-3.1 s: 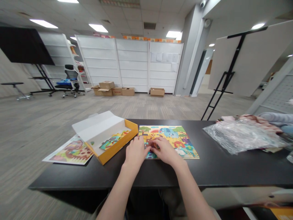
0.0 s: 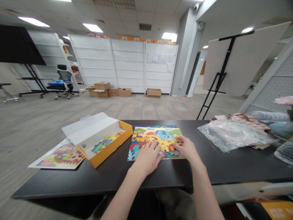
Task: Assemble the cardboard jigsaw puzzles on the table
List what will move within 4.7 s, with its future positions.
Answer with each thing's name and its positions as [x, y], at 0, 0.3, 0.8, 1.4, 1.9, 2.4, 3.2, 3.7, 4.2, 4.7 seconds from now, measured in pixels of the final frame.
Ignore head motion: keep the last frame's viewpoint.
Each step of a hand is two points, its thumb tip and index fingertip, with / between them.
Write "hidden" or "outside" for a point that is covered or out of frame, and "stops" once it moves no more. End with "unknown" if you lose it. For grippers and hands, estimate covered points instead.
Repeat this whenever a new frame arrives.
orange lion puzzle section: [173, 147] [172, 148] [172, 147] [162, 142] [112, 130] [108, 135] [102, 143] stops
yellow puzzle piece: hidden hidden hidden hidden hidden [163, 146] [163, 146] [162, 146] [162, 143] [124, 126]
left hand: [162, 155]/[161, 149] [162, 155]/[161, 149] [162, 155]/[161, 149] [162, 144]/[160, 138] [111, 131]/[109, 127] [109, 132]/[108, 129] [162, 154]/[159, 147] [160, 152]/[158, 147] [162, 153]/[160, 138] [121, 129]/[122, 123]
right hand: [175, 143]/[175, 140] [174, 142]/[172, 140] [173, 144]/[171, 142] [166, 139]/[166, 137] [181, 137]/[180, 137] [166, 151]/[169, 151] [166, 150]/[167, 148] [162, 149]/[164, 143] [164, 140]/[166, 139] [161, 144]/[162, 142]

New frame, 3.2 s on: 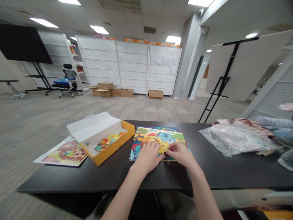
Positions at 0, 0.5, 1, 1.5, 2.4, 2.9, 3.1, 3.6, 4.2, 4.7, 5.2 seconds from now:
yellow puzzle piece: [164, 147] [164, 147] [164, 145] [127, 126] [111, 139] [111, 139] [111, 139] [111, 139] hidden hidden hidden
yellow and dark patterned puzzle piece: [156, 144] [156, 144] [156, 144] [156, 144] [158, 144] [159, 143] [159, 144] [156, 142] [113, 137] [111, 139] [111, 139]
left hand: [164, 155]/[161, 149] [162, 154]/[160, 148] [163, 154]/[161, 140] [124, 129]/[125, 123] [161, 155]/[157, 146] [156, 151]/[156, 144] [156, 150]/[156, 143] [152, 143]/[151, 136] [114, 134]/[114, 130] [159, 151]/[157, 142] [164, 158]/[157, 147]
right hand: [167, 152]/[169, 150] [163, 150]/[165, 145] [166, 142]/[167, 141] [162, 146]/[163, 144] [165, 145]/[161, 145] [163, 146]/[158, 143] [164, 148]/[158, 143] [164, 145]/[161, 142] [184, 146]/[186, 146] [179, 145]/[185, 147] [182, 144]/[186, 141]

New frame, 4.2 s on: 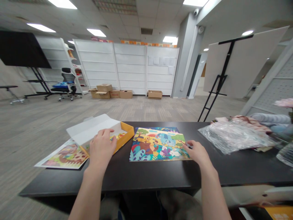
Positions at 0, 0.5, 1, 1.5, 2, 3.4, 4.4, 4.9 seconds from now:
safari animal jigsaw puzzle: [160, 138] [160, 138] [159, 141] [159, 146] stops
left hand: [114, 135]/[114, 131] [159, 150]/[156, 142] [164, 157]/[157, 147] [158, 162]/[155, 154] [158, 158]/[155, 152] [113, 136]/[115, 133] [100, 138]/[97, 133] [138, 143]/[140, 138]
right hand: [183, 145]/[185, 145] [178, 144]/[185, 146] [182, 143]/[185, 140] [186, 146]/[182, 145] [184, 141]/[185, 138] [177, 143]/[180, 143] [166, 152]/[170, 149] [169, 154]/[170, 154]

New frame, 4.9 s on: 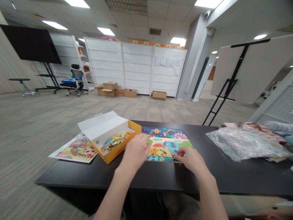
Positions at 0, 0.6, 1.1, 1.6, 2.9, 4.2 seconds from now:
blue elephant puzzle piece: [170, 147] [171, 147] [171, 147] [168, 144] [120, 136] [120, 136]
left hand: [147, 142]/[149, 138] [169, 155]/[166, 151] [169, 156]/[167, 150] [168, 148]/[167, 138] [160, 157]/[158, 153] [160, 153]/[163, 146]
right hand: [176, 156]/[178, 156] [174, 155]/[176, 156] [171, 151]/[175, 150] [172, 144]/[175, 144] [165, 155]/[167, 155] [167, 149]/[169, 149]

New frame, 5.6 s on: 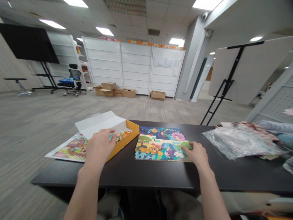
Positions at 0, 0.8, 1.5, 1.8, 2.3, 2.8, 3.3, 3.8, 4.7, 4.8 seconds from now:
safari animal jigsaw puzzle: [161, 145] [161, 145] [161, 145] [161, 145] [157, 142] [156, 145] [150, 144] stops
green treetop puzzle piece: [186, 146] [161, 144] [112, 138] [110, 141] [109, 146] [109, 146] hidden hidden hidden hidden
blue and cream puzzle piece: hidden hidden hidden hidden [176, 147] [178, 147] [171, 143] [117, 128] [118, 137] hidden
blue and cream puzzle piece: hidden hidden hidden hidden hidden hidden hidden [167, 147] [150, 133] [130, 128]
left hand: [115, 134]/[114, 132] [159, 144]/[158, 136] [107, 136]/[108, 132] [120, 131]/[121, 127] [165, 155]/[166, 152] [178, 163]/[176, 149] [173, 149]/[172, 139] [115, 130]/[112, 124] [146, 136]/[146, 129] [128, 130]/[126, 124]
right hand: [184, 146]/[189, 144] [165, 141]/[164, 139] [174, 146]/[174, 141] [172, 148]/[174, 141] [176, 152]/[178, 147] [180, 146]/[180, 146] [176, 142]/[176, 141] [170, 150]/[174, 148] [165, 142]/[165, 140] [162, 146]/[163, 142]

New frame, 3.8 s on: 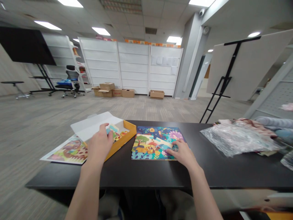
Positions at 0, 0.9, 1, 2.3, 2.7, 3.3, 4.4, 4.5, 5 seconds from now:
safari animal jigsaw puzzle: [150, 145] [150, 145] [150, 145] [150, 145] [143, 143] [146, 142] [148, 141] [148, 141] [150, 138]
blue and cream puzzle piece: [112, 129] [113, 138] hidden hidden hidden hidden hidden hidden hidden
blue and cream puzzle piece: [165, 146] [146, 133] [125, 128] [111, 140] stops
cream and turquoise puzzle piece: [156, 141] [157, 142] [157, 142] [107, 129] hidden hidden hidden hidden hidden
left hand: [110, 131]/[107, 125] [142, 136]/[141, 129] [123, 131]/[122, 125] [104, 133]/[102, 126] [132, 140]/[134, 135] [143, 149]/[141, 145] [145, 145]/[143, 137] [146, 144]/[142, 135] [147, 142]/[146, 141]
right hand: [167, 149]/[172, 147] [161, 141]/[162, 140] [159, 146]/[160, 142] [151, 146]/[152, 143] [149, 151]/[150, 146] [150, 151]/[149, 146] [152, 142]/[154, 140] [152, 142]/[155, 140] [157, 139]/[161, 138]

